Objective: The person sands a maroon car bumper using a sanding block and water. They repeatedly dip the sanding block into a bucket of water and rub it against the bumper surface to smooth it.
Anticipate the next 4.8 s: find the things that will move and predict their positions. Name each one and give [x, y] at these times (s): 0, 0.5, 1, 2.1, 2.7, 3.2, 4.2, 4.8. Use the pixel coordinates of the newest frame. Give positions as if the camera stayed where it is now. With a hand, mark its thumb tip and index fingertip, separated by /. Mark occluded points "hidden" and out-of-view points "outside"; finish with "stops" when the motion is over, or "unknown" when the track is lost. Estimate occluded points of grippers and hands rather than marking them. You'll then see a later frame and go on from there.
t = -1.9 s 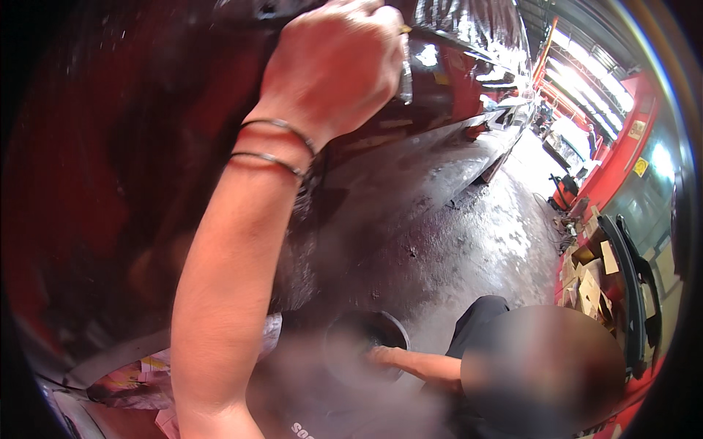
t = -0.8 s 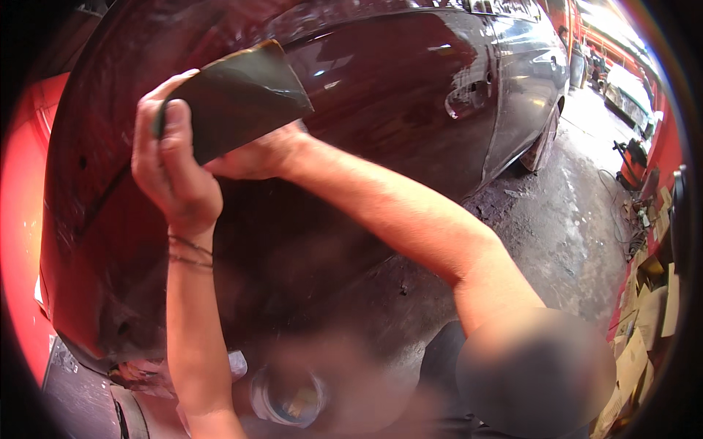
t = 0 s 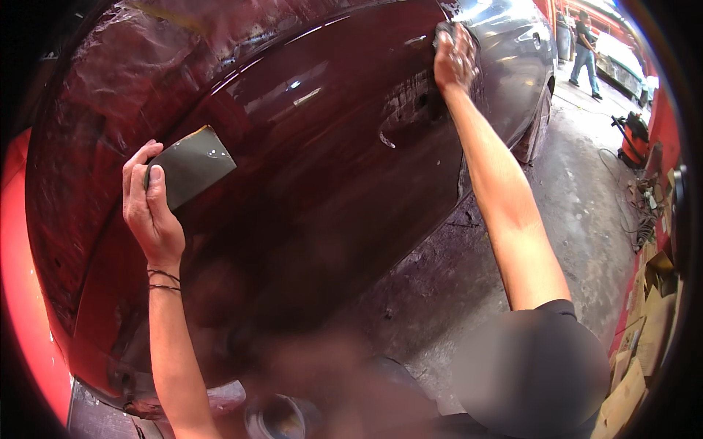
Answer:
dark sandpaper-wrapped sanding block: [191, 167] [187, 170] [179, 172] hidden hidden hidden [354, 358] hidden
grey wet cloth: [448, 40] [386, 95] [439, 102] [329, 293] hidden hidden hidden hidden
left hand: [150, 169]/[161, 146] [147, 171]/[156, 149] [141, 173]/[147, 150] [200, 296]/[202, 295] [312, 413]/[309, 413] [319, 414]/[317, 411] [269, 385]/[272, 384] [269, 384]/[269, 380]
right hand: [442, 34]/[459, 22] [342, 119]/[362, 76] [412, 115]/[430, 86] [328, 298]/[321, 289] [307, 412]/[315, 403] [303, 413]/[309, 404] [364, 344]/[356, 339] [135, 316]/[114, 296]

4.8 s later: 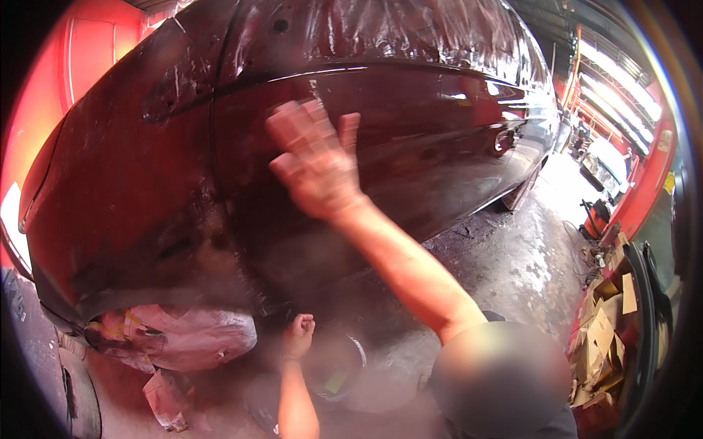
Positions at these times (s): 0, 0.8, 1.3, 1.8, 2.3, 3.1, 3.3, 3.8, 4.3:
left hand: [314, 321]/[312, 318] [140, 92]/[125, 62] [132, 69]/[125, 54] [134, 71]/[126, 52] [128, 74]/[121, 55] [129, 76]/[120, 55] [129, 74]/[119, 55] [131, 73]/[123, 52] [143, 70]/[134, 54]
right hand: [291, 155]/[290, 117] [429, 102]/[442, 88] [420, 99]/[433, 82] [437, 108]/[448, 92] [425, 101]/[437, 83] [314, 107]/[306, 74] [410, 90]/[403, 63] [376, 93]/[361, 63] [304, 103]/[278, 79]

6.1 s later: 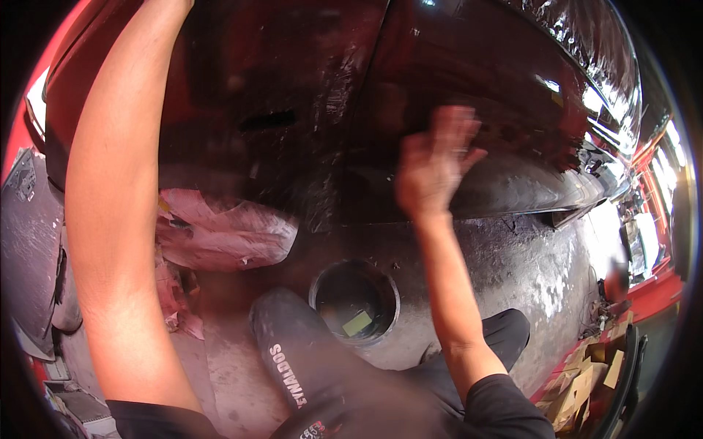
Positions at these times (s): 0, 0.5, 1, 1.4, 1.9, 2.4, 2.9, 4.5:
dark sandpaper-wrapped sanding block: hidden [385, 86] [366, 53] hidden hidden hidden hidden hidden
right hand: [422, 145]/[448, 118] [375, 137]/[390, 96] [367, 109]/[386, 60] [479, 69]/[497, 44] [551, 68]/[567, 59] [558, 90]/[576, 86] [563, 104]/[578, 97] [583, 105]/[594, 101]

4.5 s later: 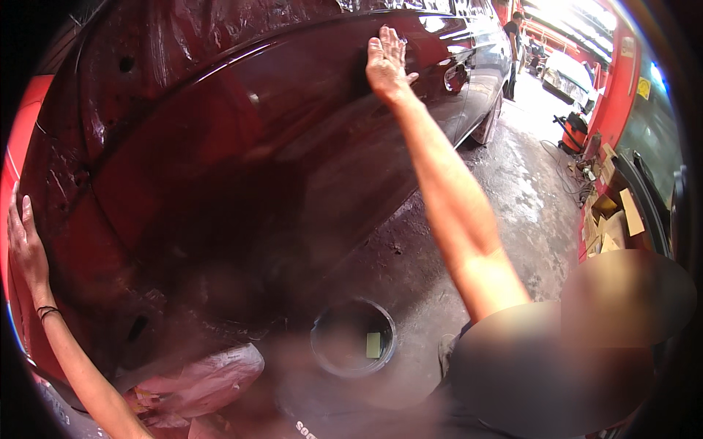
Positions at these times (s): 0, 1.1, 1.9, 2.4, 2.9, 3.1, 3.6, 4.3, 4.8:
right hand: [361, 48]/[375, 29] [217, 127]/[229, 81] [265, 105]/[269, 70] [245, 133]/[245, 95] [176, 186]/[158, 149] [284, 84]/[292, 52] [281, 90]/[289, 55] [174, 186]/[159, 155] [199, 135]/[188, 98]

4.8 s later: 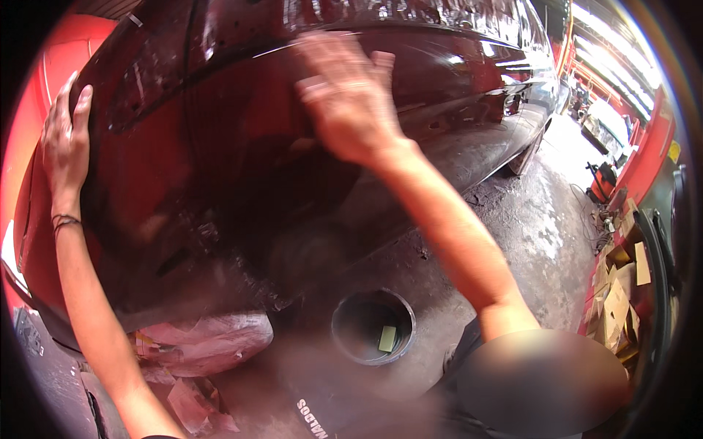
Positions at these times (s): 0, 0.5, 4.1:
right hand: [308, 87]/[305, 51] [405, 49]/[405, 32] [233, 231]/[228, 187]

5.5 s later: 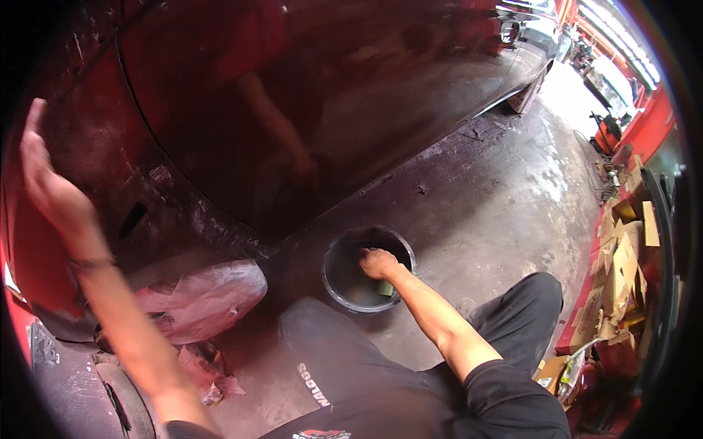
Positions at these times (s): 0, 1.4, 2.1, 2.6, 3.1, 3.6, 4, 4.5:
dark sandpaper-wrapped sanding block: hidden [375, 234] outside outside outside [448, 5] [444, 14] outside
right hand: [362, 262]/[361, 254] [377, 214]/[369, 227] [379, 263]/[372, 253] [393, 232]/[392, 227] [392, 228]/[385, 219] [393, 225]/[386, 219] [394, 227]/[385, 219] [393, 221]/[381, 210]

